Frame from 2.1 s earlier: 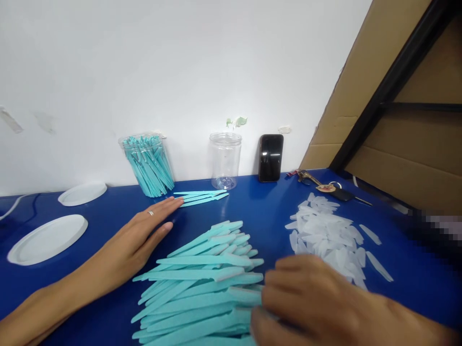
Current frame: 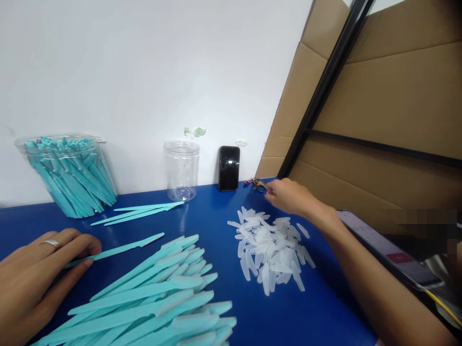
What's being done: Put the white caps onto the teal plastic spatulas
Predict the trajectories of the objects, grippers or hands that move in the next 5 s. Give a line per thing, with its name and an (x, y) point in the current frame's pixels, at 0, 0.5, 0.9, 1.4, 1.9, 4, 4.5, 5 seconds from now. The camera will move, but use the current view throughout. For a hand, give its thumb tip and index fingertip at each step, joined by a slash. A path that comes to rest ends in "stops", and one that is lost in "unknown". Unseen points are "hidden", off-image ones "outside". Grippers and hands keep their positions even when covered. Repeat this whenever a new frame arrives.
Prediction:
teal plastic spatula: hidden hidden hidden (126, 246) (122, 252) (143, 290) (136, 300) (134, 280)
translucent white cap: hidden hidden hidden hidden hidden (198, 268) (190, 283) (195, 260)
right hand: (268, 198)/(269, 204) (266, 213)/(271, 223) (289, 225)/(302, 234) (256, 206)/(262, 213) (251, 206)/(254, 207) (174, 296)/(196, 271) (193, 298)/(183, 303) (190, 265)/(201, 269)

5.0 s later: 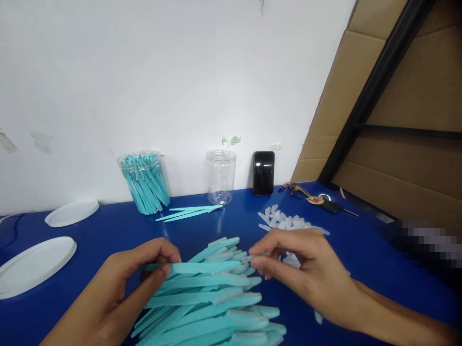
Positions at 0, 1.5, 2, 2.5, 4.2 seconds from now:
teal plastic spatula: (195, 267) (211, 261) (214, 286) (202, 327) hidden
teal plastic spatula: (193, 213) (193, 213) (193, 213) (193, 213) (173, 240)
translucent white cap: (247, 259) (248, 252) (248, 270) (245, 312) hidden
left hand: (177, 258)/(173, 273) (182, 269)/(180, 268) (161, 233)/(155, 247) (166, 240)/(163, 250) (159, 238)/(157, 249)
right hand: (244, 262)/(252, 268) (241, 257)/(255, 259) (242, 274)/(259, 270) (232, 312)/(254, 314) (268, 224)/(267, 231)

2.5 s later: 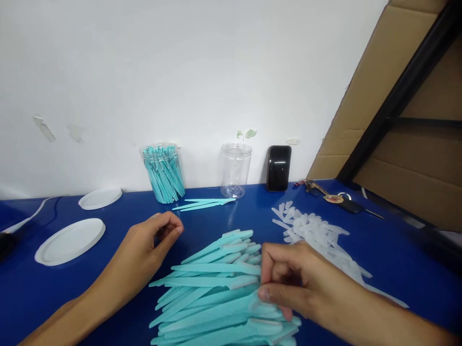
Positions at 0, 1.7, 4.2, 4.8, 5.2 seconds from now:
teal plastic spatula: (208, 205) (190, 228) (233, 239) (213, 313) (213, 316)
translucent white cap: hidden (276, 212) (267, 237) (258, 291) (258, 294)
left hand: (184, 227)/(180, 236) (176, 225)/(174, 235) (190, 249)/(185, 246) (172, 222)/(177, 229) (180, 228)/(192, 212)
right hand: (249, 298)/(271, 302) (282, 219)/(281, 226) (270, 238)/(284, 242) (252, 296)/(272, 297) (250, 298)/(266, 299)

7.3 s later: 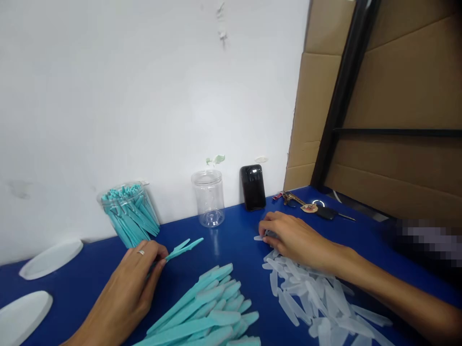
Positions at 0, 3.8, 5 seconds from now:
teal plastic spatula: (170, 256) (189, 303) hidden
teal plastic spatula: (182, 251) (157, 269) (167, 267)
translucent white cap: (259, 237) (230, 283) hidden
left hand: (164, 262)/(163, 267) (149, 326)/(155, 330) (154, 318)/(168, 283)
right hand: (267, 237)/(263, 242) (230, 288)/(240, 289) (253, 269)/(245, 283)

